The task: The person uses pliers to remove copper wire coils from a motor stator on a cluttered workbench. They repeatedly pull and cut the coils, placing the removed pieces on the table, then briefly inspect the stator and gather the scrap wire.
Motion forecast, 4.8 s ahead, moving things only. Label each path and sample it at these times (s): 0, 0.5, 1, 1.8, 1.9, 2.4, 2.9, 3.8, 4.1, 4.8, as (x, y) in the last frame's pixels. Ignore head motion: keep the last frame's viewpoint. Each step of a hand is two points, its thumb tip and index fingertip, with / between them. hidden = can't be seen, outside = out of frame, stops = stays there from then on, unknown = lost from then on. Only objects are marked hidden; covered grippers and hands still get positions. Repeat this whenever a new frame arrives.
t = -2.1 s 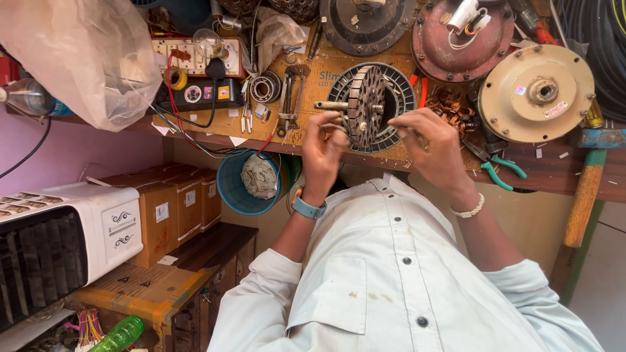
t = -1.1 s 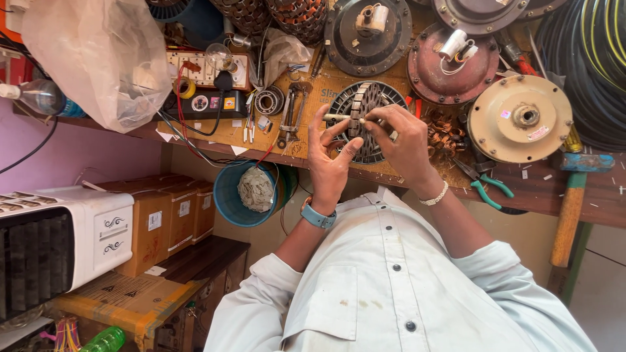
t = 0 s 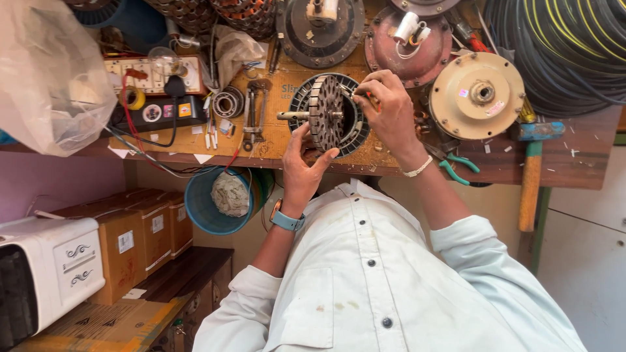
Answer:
slotted metal motor stator with shaft: (326, 113) (322, 110) (317, 111) (301, 111) (298, 112) (297, 112) (301, 116) (294, 129) stops
left hand: (334, 151)/(312, 123) (281, 130)/(286, 123) (292, 131)/(291, 127) (272, 131)/(274, 125) (271, 131)/(277, 125) (271, 131)/(273, 122) (267, 142)/(268, 131) (327, 179)/(323, 176) (354, 179)/(356, 171) (364, 180)/(366, 174)
right hand: (352, 101)/(358, 90) (421, 126)/(421, 124) (428, 139)/(442, 120) (378, 111)/(378, 95) (396, 118)/(397, 105) (387, 131)/(413, 102) (443, 140)/(449, 124) (511, 174)/(492, 171) (424, 173)/(422, 162) (486, 165)/(471, 161)

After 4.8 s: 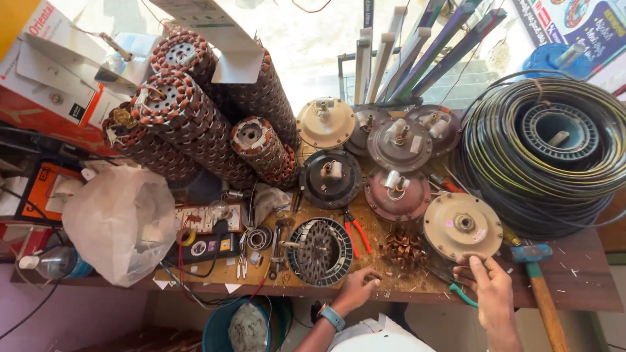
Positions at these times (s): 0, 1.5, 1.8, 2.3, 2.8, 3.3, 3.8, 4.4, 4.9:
bunch of scrap copper wire coils: (403, 248) (403, 248) (403, 238) (401, 241) (392, 240) (400, 237) (395, 238) (386, 245) (443, 236)
teal-handled pliers: (457, 289) (457, 289) (457, 289) (457, 289) (447, 271) (454, 280) stops
left hand: (379, 283)/(380, 278) (408, 218)/(407, 217) (416, 224)/(414, 217) (408, 220)/(409, 211) (409, 217)/(408, 207) (421, 216)/(417, 201) (405, 212)/(397, 199) (410, 241)/(398, 222) (404, 263)/(405, 257)
right hand: (475, 262)/(463, 260) (448, 262)/(449, 253) (409, 244)/(425, 224) (422, 257)/(431, 233) (391, 255)/(415, 218) (391, 248)/(414, 215) (399, 244)/(400, 222) (401, 244)/(391, 230) (444, 232)/(443, 220)

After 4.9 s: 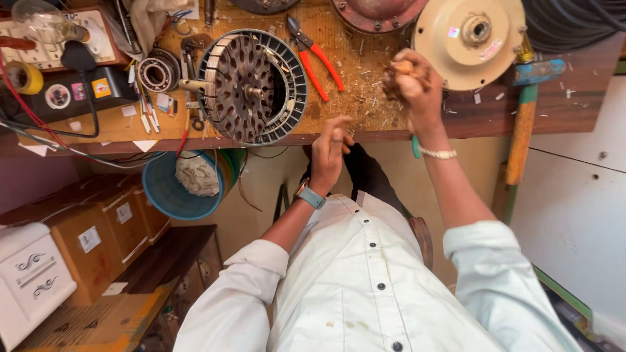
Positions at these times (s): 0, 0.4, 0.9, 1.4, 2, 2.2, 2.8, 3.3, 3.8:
bunch of scrap copper wire coils: (402, 79) (534, 185) outside outside outside outside outside outside outside
left hand: (340, 131)/(345, 119) (382, 178)/(387, 178) outside/(535, 345) outside outside outside outside outside outside
right hand: (398, 81)/(399, 61) (551, 190)/(536, 167) outside/(496, 351) outside (505, 349)/outside outside outside outside outside

